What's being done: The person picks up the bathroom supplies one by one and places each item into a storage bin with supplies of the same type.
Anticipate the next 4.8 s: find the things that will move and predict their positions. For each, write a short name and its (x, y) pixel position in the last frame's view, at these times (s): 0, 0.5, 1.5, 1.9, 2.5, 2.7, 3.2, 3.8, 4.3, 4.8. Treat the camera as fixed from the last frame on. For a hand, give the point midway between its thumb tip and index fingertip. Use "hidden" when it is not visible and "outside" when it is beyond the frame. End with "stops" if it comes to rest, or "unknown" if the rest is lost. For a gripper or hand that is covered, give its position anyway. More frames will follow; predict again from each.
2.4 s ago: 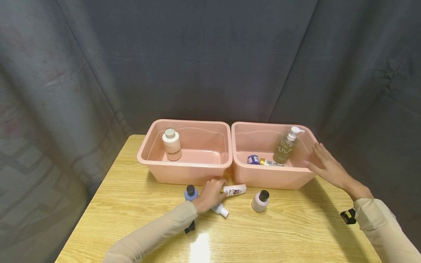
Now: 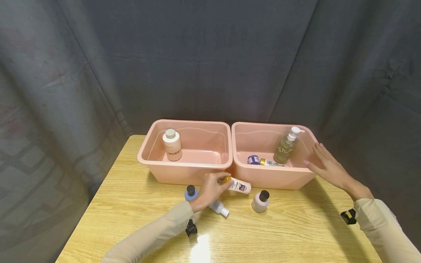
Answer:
small white lotion bottle with yellow cap: (238, 185) (240, 183) (245, 179) (247, 177) (249, 170) (251, 168) (254, 162) (255, 154) (254, 150) (254, 147)
left hand: (235, 180) (236, 179) (239, 173) (241, 170) (241, 161) (242, 159) (244, 153) (245, 145) (245, 141) (244, 139)

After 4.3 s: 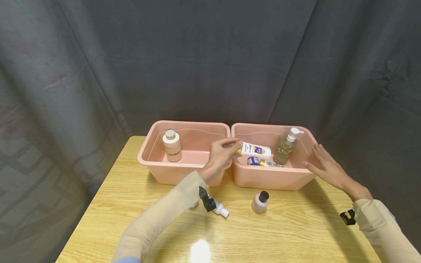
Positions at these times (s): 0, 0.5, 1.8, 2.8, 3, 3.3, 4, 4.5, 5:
small white lotion bottle with yellow cap: (254, 150) (253, 148) (250, 146) (248, 140) (247, 138) stops
left hand: (244, 141) (244, 140) (242, 139) (241, 133) stops

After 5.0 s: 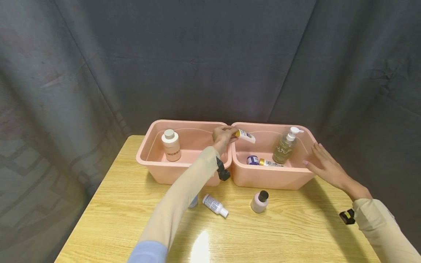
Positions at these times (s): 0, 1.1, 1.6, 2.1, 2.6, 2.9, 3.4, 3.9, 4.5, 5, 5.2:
small white lotion bottle with yellow cap: (245, 136) (244, 136) (244, 136) (244, 136) (242, 162) stops

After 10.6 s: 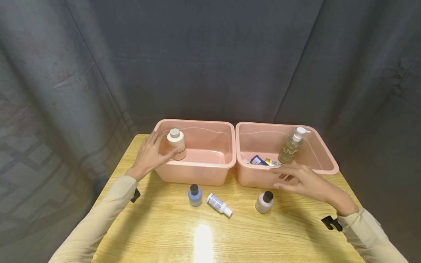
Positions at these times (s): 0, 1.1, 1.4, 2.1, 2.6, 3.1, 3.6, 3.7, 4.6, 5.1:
pale pink bottle with black cap: (264, 203) (264, 203) (264, 203) (264, 203) (264, 202) (264, 202) (262, 202) (262, 202) (261, 200) (259, 196)
right hand: (278, 180) (273, 192) (272, 193) (267, 197) (267, 198) (268, 200) (268, 200) (268, 200) (268, 196) (266, 192)

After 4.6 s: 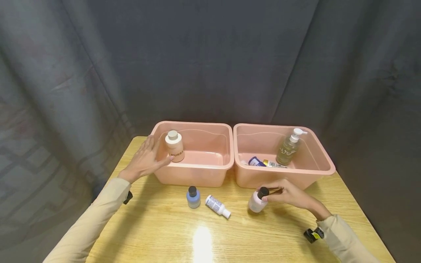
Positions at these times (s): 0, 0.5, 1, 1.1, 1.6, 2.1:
pale pink bottle with black cap: (259, 200) (256, 196) (254, 190) (253, 189) (249, 181) (246, 175)
right hand: (265, 197) (263, 192) (261, 184) (260, 182) (256, 174) (253, 166)

